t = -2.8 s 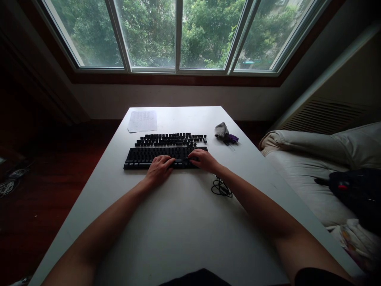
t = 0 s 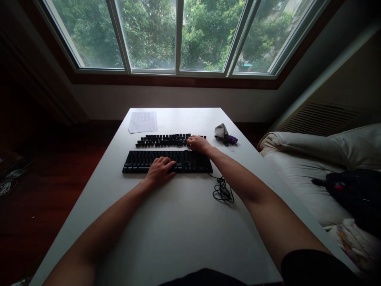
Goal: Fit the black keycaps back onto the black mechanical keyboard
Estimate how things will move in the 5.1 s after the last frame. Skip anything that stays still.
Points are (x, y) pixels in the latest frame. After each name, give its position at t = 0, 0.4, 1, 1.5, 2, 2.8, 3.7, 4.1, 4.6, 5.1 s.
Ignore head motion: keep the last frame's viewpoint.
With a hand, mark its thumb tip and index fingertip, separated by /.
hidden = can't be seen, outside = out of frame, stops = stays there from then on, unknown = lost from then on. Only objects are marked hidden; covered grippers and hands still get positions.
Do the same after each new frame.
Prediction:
black mechanical keyboard: (167, 162) (167, 162) (167, 162) (167, 162) (167, 162) (172, 160) stops
black keycap: (189, 144) (193, 149) (197, 161) (196, 161) (197, 162) hidden hidden hidden hidden hidden
black keycap: hidden hidden hidden hidden hidden hidden (189, 142) (192, 141) (203, 155) (206, 157)
right hand: (190, 148)/(189, 146) (195, 151)/(194, 150) (199, 164)/(198, 162) (198, 165)/(197, 163) (197, 154)/(204, 159) (198, 145)/(197, 144) (193, 145)/(191, 145) (194, 143)/(192, 142) (205, 157)/(203, 155) (208, 160)/(206, 158)

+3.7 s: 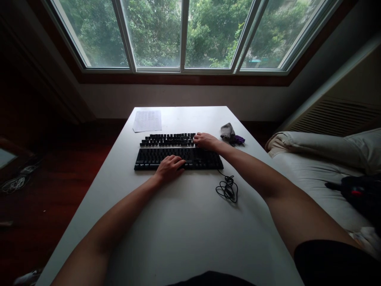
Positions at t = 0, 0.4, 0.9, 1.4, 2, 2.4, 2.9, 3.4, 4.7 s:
black keycap: (195, 142) (197, 142) (208, 156) (213, 159) (211, 160) (212, 161) hidden hidden hidden
right hand: (198, 146)/(196, 145) (199, 144)/(197, 142) (211, 158)/(209, 156) (214, 161)/(212, 159) (213, 161)/(211, 160) (212, 153)/(215, 156) (206, 152)/(214, 157) (201, 144)/(203, 144) (200, 143)/(202, 143)

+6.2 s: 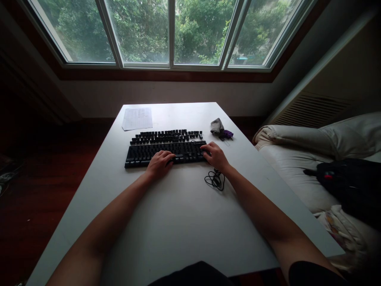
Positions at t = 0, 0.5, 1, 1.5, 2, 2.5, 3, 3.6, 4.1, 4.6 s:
black keycap: (201, 150) (205, 150) (203, 152) (203, 153) (205, 152) (205, 152) (209, 148) (198, 148) hidden hidden
right hand: (205, 152)/(201, 149) (206, 150)/(206, 149) (204, 152)/(206, 151) (204, 154)/(205, 154) (208, 153)/(205, 152) (207, 153)/(204, 153) (209, 147)/(210, 150) (199, 143)/(208, 149) (210, 138)/(215, 147) (210, 139)/(213, 147)

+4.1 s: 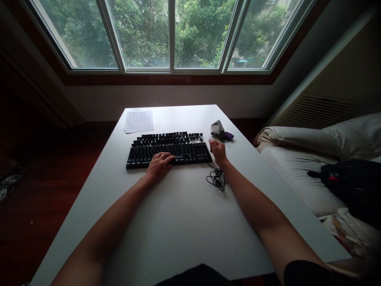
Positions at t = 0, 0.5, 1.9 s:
left hand: (171, 165)/(175, 157) (172, 163)/(176, 156) (160, 155)/(163, 151)

